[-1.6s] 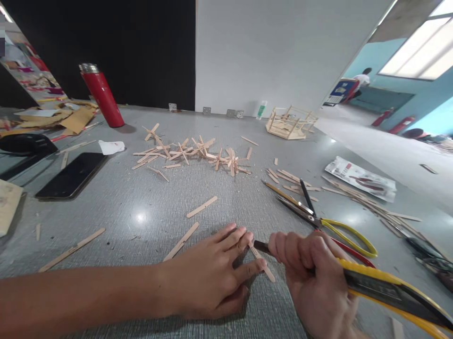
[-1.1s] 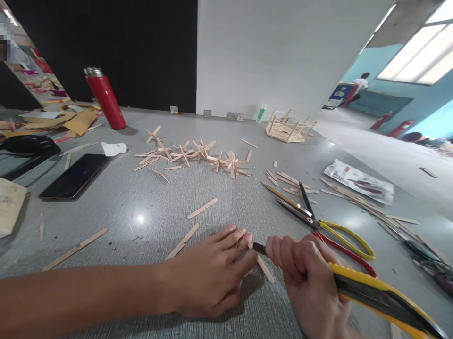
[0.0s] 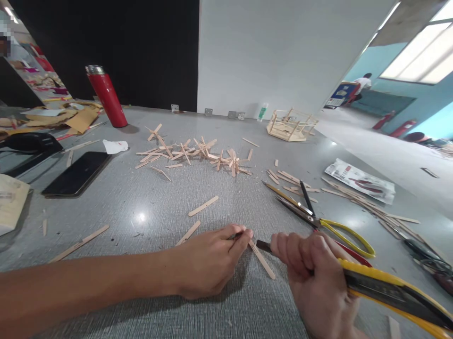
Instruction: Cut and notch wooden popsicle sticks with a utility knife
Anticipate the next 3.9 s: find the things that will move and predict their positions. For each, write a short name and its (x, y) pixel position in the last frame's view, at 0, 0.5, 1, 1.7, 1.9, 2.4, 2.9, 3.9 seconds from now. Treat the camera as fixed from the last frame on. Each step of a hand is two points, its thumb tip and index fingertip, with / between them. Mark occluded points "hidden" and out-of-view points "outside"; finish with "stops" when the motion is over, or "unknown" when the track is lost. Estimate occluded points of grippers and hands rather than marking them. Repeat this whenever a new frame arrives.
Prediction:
yellow and black utility knife: (356, 280) (350, 277) (350, 277) (345, 282) (342, 291) (355, 286) (350, 276) (349, 276)
right hand: (310, 227)/(318, 271) (306, 228)/(311, 271) (307, 226)/(310, 269) (303, 231)/(307, 274) (298, 238)/(307, 282) (304, 235)/(316, 279) (307, 226)/(311, 269) (304, 227)/(307, 269)

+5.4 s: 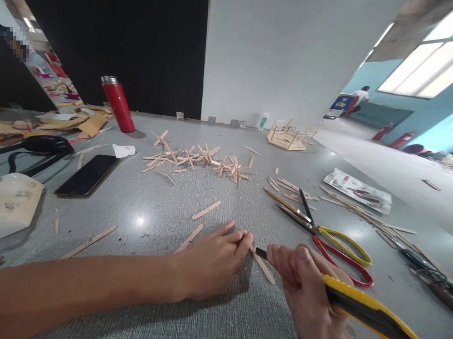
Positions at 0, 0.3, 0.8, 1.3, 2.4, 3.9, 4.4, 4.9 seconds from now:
yellow and black utility knife: (336, 294) (340, 292) (344, 294) (392, 279) (271, 254) (342, 249) (306, 261) (300, 275)
wooden popsicle stick with marked slot: (262, 266) (263, 265) (259, 268) (251, 257) (324, 277) (238, 248) (238, 262) (254, 266)
left hand: (236, 263)/(253, 240) (233, 265)/(253, 239) (231, 259)/(260, 244) (234, 239)/(239, 248) unknown
right hand: (294, 242)/(303, 283) (295, 242)/(309, 284) (303, 247)/(307, 288) (344, 234)/(335, 270) (268, 252)/(264, 256) (290, 233)/(284, 232) (261, 246)/(266, 263) (261, 250)/(273, 277)

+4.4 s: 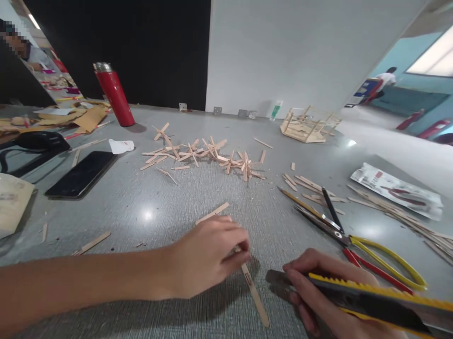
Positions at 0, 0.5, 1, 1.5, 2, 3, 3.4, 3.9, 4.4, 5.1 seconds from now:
yellow and black utility knife: (350, 297) (342, 315) (340, 316) (351, 329) (371, 330) (348, 322) (347, 323) (349, 318) (346, 318) (345, 319)
wooden popsicle stick with marked slot: (252, 286) (272, 291) (274, 292) (275, 297) (270, 283) stops
left hand: (255, 262)/(250, 264) outside/(290, 298) outside/(293, 294) outside/(287, 292) outside/(290, 299) outside/(291, 293) outside/(294, 293) outside/(288, 293) stops
right hand: (283, 268)/(289, 287) (283, 272)/(300, 310) (282, 270)/(299, 311) (285, 277)/(305, 317) (298, 271)/(313, 315) (282, 271)/(298, 305) (282, 268)/(295, 304) (283, 267)/(295, 301) (280, 267)/(292, 301) (282, 265)/(297, 301)

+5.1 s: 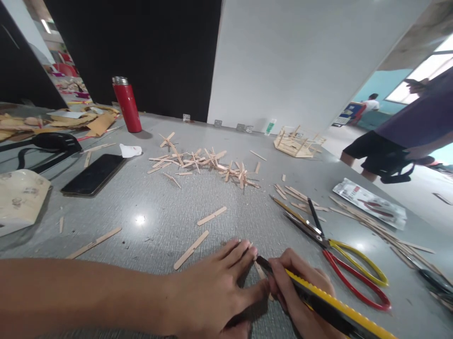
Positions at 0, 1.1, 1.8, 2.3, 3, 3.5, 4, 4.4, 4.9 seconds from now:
yellow and black utility knife: (316, 298) (314, 296) (318, 308) (316, 300) (329, 313) (358, 308) (329, 291) (322, 282) (322, 285)
left hand: (251, 325)/(272, 282) (252, 326)/(271, 280) (252, 326)/(270, 275) (252, 331)/(271, 277) (253, 333)/(268, 277) (250, 333)/(265, 287) (249, 322)/(268, 293) (252, 303)/(259, 276) (249, 294)/(254, 287)
right hand: (270, 257)/(281, 288) (269, 259)/(279, 287) (269, 268)/(286, 298) (267, 261)/(279, 291) (269, 263)/(283, 296) (277, 259)/(288, 293) (271, 265)/(284, 289) (272, 263)/(283, 281) (269, 259)/(280, 282)

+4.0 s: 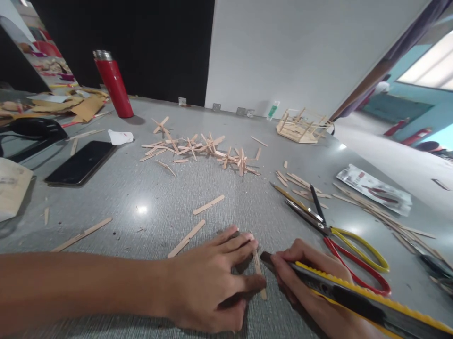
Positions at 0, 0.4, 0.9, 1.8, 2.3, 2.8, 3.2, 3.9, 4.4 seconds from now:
yellow and black utility knife: (343, 293) (335, 281) (335, 285) (335, 315) (337, 319) (330, 316) (323, 316) (335, 325) (335, 325)
wooden popsicle stick with marked slot: (258, 269) (253, 265) (260, 269) (247, 270) (243, 272) (242, 275) (242, 276) (236, 268) (317, 227)
left hand: (246, 311)/(267, 282) (250, 292)/(258, 265) (247, 284)/(253, 276) (242, 295)/(265, 257) (241, 304)/(268, 262) (242, 308)/(267, 264) (240, 304)/(269, 262) (219, 265)/(222, 267) unknown
right hand: (271, 255)/(284, 278) (272, 252)/(283, 270) (268, 249)/(279, 271) (262, 272)/(272, 290) (261, 270)/(269, 289) (260, 266)/(272, 294) (261, 269)/(274, 297) (302, 241)/(277, 223) (355, 251)/(350, 256)

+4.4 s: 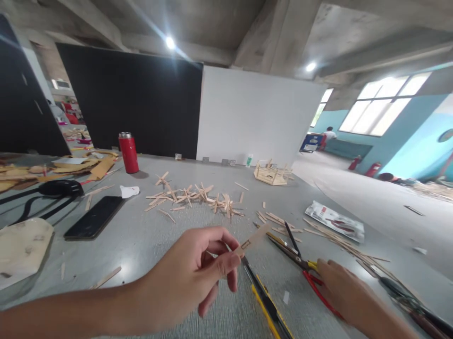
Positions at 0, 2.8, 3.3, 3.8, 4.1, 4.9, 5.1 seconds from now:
wooden popsicle stick with marked slot: (248, 244) (229, 222) (225, 305) (229, 310) (229, 306) (225, 278) (225, 278)
scissors with red and yellow handles: (304, 266) hidden (284, 257) (280, 259) stops
slim gold pointed craft tool: (276, 239) (276, 239) (276, 239) (276, 239) (268, 234) (254, 276) (248, 294)
left hand: (246, 247)/(240, 264) (223, 208)/(220, 229) (234, 288)/(214, 288) (235, 292)/(219, 291) (234, 288)/(217, 290) (225, 267)/(215, 279) (224, 267)/(214, 279)

